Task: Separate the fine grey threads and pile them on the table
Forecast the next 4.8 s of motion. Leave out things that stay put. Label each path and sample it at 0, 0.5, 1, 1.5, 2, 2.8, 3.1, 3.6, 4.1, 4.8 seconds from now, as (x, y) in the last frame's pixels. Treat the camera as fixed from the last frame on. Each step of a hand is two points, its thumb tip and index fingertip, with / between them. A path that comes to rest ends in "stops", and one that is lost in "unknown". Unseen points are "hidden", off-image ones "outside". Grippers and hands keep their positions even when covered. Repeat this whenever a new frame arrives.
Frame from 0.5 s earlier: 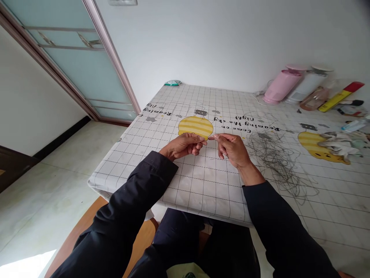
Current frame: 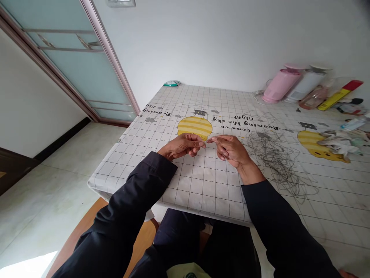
fine grey thread: (206, 142) (207, 140) (207, 143) (207, 143) (203, 139) (200, 143) (199, 142) (198, 144) (199, 144) (209, 146)
left hand: (206, 145)/(204, 147) (205, 135)/(205, 141) (211, 144)/(206, 146) (212, 144)/(204, 149) (198, 127)/(194, 134) (193, 136)/(190, 139) (193, 132)/(188, 136) (195, 131)/(188, 136) (196, 135)/(190, 138) (184, 114)/(194, 133)
right hand: (212, 137)/(208, 143) (212, 135)/(210, 142) (208, 136)/(209, 148) (212, 132)/(207, 145) (207, 139)/(208, 140) (208, 151)/(214, 159) (205, 149)/(205, 154) (205, 157)/(203, 157) (204, 153)/(207, 158) (207, 145)/(213, 150)

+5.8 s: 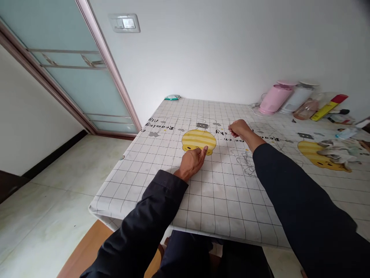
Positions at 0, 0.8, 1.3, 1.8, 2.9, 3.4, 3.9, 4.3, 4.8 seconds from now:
fine grey thread: (229, 130) (244, 123) (250, 127) (248, 129) hidden hidden hidden hidden hidden
fine grey thread: hidden hidden hidden hidden (218, 158) (215, 160) (208, 160) (205, 163) (207, 168)
left hand: (207, 148)/(202, 161) (207, 150)/(201, 160) (207, 150)/(200, 159) (207, 151)/(201, 160) (211, 148)/(216, 155) (213, 152)/(212, 158) (205, 144)/(202, 153) (203, 144)/(200, 152) (202, 154)/(195, 159)
right hand: (224, 129)/(229, 127) (242, 124)/(246, 123) (251, 132)/(250, 129) (253, 133)/(249, 132) (221, 161)/(223, 163) (219, 163)/(218, 164) (223, 163)/(216, 161) (225, 166)/(224, 171) (217, 176)/(213, 178)

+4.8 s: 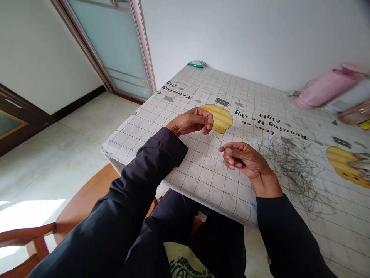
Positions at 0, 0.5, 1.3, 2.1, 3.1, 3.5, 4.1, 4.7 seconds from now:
fine grey thread: (216, 139) (215, 140) (214, 132) (218, 135) (238, 141) (242, 143) (243, 146) (237, 149)
left hand: (217, 121)/(207, 127) (211, 130)/(204, 130) (217, 118)/(206, 123) (222, 123)/(214, 128) (226, 150)/(230, 148) (232, 153)/(236, 149) (232, 159)/(232, 162) (224, 168)/(230, 161)
right hand: (225, 149)/(220, 151) (222, 151)/(219, 151) (223, 145)/(217, 145) (219, 141)/(219, 146) (247, 128)/(244, 133) (252, 129)/(248, 133) (260, 126)/(253, 132) (249, 131)/(247, 136)

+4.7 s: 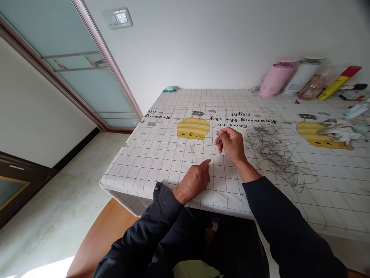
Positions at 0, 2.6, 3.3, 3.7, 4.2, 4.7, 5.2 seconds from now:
fine grey thread: (214, 150) (204, 146) (211, 139) (212, 136) (255, 141) (269, 115) (260, 113)
left hand: (208, 169)/(213, 162) (151, 125)/(150, 122) (207, 136)/(205, 143) (207, 139)/(206, 145) (209, 142)/(208, 147) (210, 144)/(209, 149) (212, 145)/(211, 148)
right hand: (218, 132)/(218, 137) (205, 145)/(206, 152) (209, 141)/(209, 149) (214, 139)/(210, 136) (257, 147)/(253, 141) (271, 121)/(270, 118) (261, 116)/(260, 115)

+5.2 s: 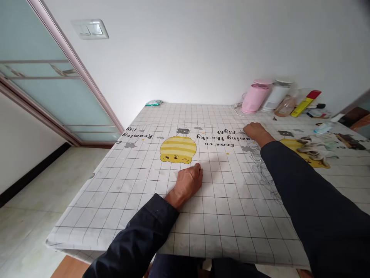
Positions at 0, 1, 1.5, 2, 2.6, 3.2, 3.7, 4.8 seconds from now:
fine grey thread: hidden (212, 164) (212, 166) (221, 165) (211, 168) (217, 171) (216, 168) (214, 155)
looped grey thread: hidden hidden hidden (219, 183) (207, 190) (218, 190) (216, 190) (207, 190)
left hand: (199, 170)/(198, 173) (201, 164)/(202, 155) (202, 162)/(204, 167) (206, 182)/(207, 173) (201, 160)/(210, 167) (218, 182)/(212, 168) (218, 176)/(212, 159) (203, 162)/(201, 156)
right hand: (245, 134)/(244, 133) (213, 164)/(216, 165) (217, 164)/(220, 167) (228, 157)/(227, 157) (215, 167)/(213, 166) (217, 162)/(220, 163) (217, 162)/(219, 163) (228, 154)/(228, 159)

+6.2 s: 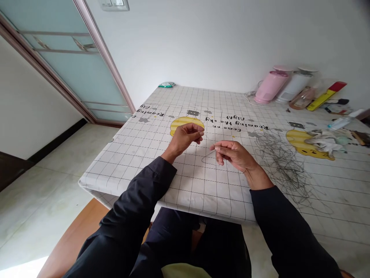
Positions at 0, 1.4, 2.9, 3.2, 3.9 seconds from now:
fine grey thread: (208, 142) (219, 141) hidden hidden hidden
left hand: (206, 133)/(203, 132) (179, 113)/(191, 122) (204, 134)/(203, 140) (201, 134)/(200, 139) (201, 133)/(199, 138)
right hand: (215, 147)/(210, 150) (220, 140)/(215, 144) unknown

